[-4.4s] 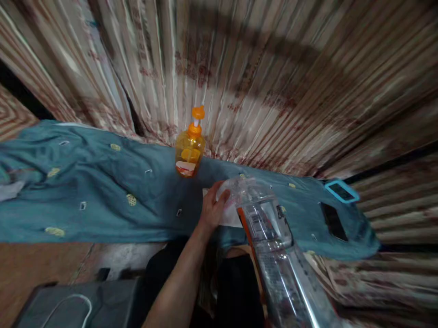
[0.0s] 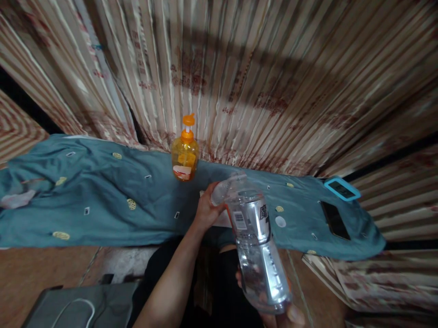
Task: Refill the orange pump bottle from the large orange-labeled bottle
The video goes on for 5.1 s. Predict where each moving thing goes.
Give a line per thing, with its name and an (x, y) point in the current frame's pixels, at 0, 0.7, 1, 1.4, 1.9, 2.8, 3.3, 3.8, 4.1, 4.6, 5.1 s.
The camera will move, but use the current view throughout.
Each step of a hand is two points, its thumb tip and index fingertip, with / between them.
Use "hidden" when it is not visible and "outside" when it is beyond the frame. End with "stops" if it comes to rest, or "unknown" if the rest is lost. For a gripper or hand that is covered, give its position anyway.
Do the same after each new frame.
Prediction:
large clear bottle with orange and silver label: hidden (246, 238) (217, 240) (173, 224) (154, 195) stops
black bottle cap: hidden (264, 219) (264, 219) (264, 219) (264, 219) (264, 219) (264, 219) (264, 219) (263, 218) (254, 201) (231, 183)
left hand: (230, 200)/(223, 185) (209, 212)/(210, 189) (200, 250)/(208, 216) (178, 235)/(168, 211) (169, 198)/(144, 178) (172, 243)/(158, 224) (231, 206)/(205, 176) (230, 211)/(204, 178) (231, 209)/(206, 177) (230, 205)/(214, 180) (229, 203)/(222, 187)

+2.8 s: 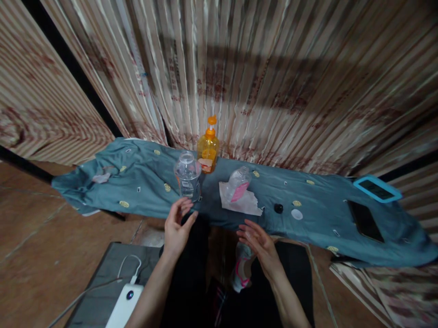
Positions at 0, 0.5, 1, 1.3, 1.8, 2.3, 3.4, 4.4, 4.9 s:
black bottle cap: (279, 208) (279, 208) (279, 208) (278, 206) (265, 183) (244, 163) stops
left hand: (198, 210)/(187, 197) (246, 189)/(223, 165) (245, 196)/(223, 167) (246, 195)/(225, 167) (245, 191)/(231, 169) (244, 189)/(238, 175) stops
right hand: (246, 232)/(245, 222) (264, 188)/(268, 181) (282, 201)/(289, 196) (273, 207)/(277, 202) (266, 186)/(263, 183) (250, 173)/(242, 165) (240, 170)/(244, 166) (244, 173)/(241, 167) (244, 172)/(245, 170)

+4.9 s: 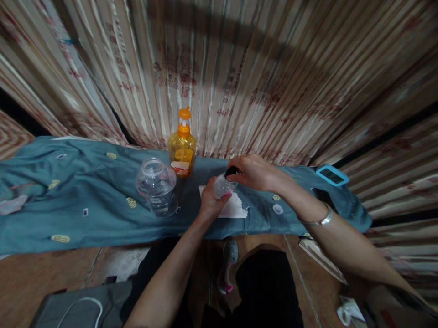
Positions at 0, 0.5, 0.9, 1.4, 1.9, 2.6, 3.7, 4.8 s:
white paper tissue: (232, 208) (232, 208) (232, 208) (232, 208) (234, 206) (242, 185) stops
right hand: (229, 177)/(229, 174) (226, 179)/(228, 174) (238, 175)/(238, 173) (228, 201)/(232, 195) (232, 196)/(233, 200) (239, 188)/(233, 180) (239, 181)/(233, 175) (245, 168)/(231, 173)

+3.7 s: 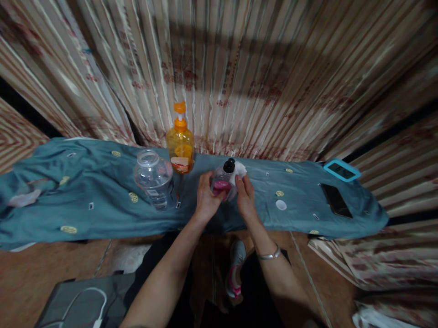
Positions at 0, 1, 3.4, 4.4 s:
white paper tissue: (237, 174) (236, 176) (240, 184) hidden
right hand: (236, 174)/(231, 169) (242, 161)/(229, 167) (238, 174)/(231, 179) unknown

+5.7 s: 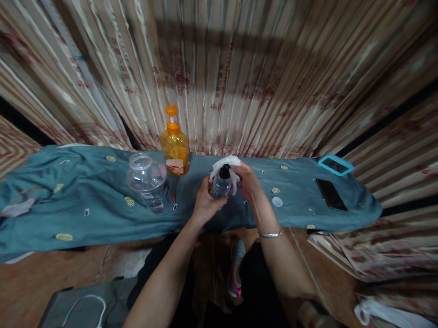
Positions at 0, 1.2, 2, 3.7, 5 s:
small clear bottle with pink label: (220, 185) (219, 184) (214, 185) (220, 180) (214, 178)
black bottle cap: (224, 171) (224, 169) (208, 159) (226, 163) (207, 155)
white paper tissue: (229, 167) (233, 174) (226, 197) (237, 173) (228, 193)
left hand: (226, 196)/(217, 178) (230, 191)/(224, 177) (222, 180)/(212, 172) (226, 188)/(216, 170) (222, 179)/(209, 172)
right hand: (226, 160)/(225, 166) (230, 173)/(225, 176) (223, 178)/(214, 181) (232, 182)/(228, 176) (225, 175)/(214, 181)

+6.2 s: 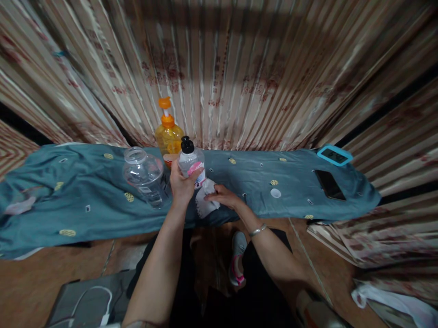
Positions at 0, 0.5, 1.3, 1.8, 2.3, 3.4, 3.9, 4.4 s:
small clear bottle with pink label: (193, 167) (193, 166) (239, 163) (259, 158) (261, 155) (258, 151) stops
black bottle cap: (187, 145) (183, 143) (246, 144) (270, 139) (274, 137) stops
white paper tissue: (207, 199) (218, 195) stops
orange pump bottle: (170, 139) (170, 139) (170, 139) (170, 139) (170, 139) (170, 142) (205, 148) (213, 165)
left hand: (202, 167)/(187, 158) (203, 165)/(187, 157) (234, 175)/(217, 155) (221, 176)/(212, 160) (221, 179)/(216, 164) (204, 171)/(178, 157) (219, 170)/(181, 151) (229, 182)/(197, 158)
right hand: (201, 194)/(205, 196) (220, 180)/(224, 170) (231, 172)/(236, 170) (253, 164)/(258, 163) (255, 159)/(257, 161) (160, 131)/(166, 127) (200, 136)/(211, 134) (207, 155)/(216, 149)

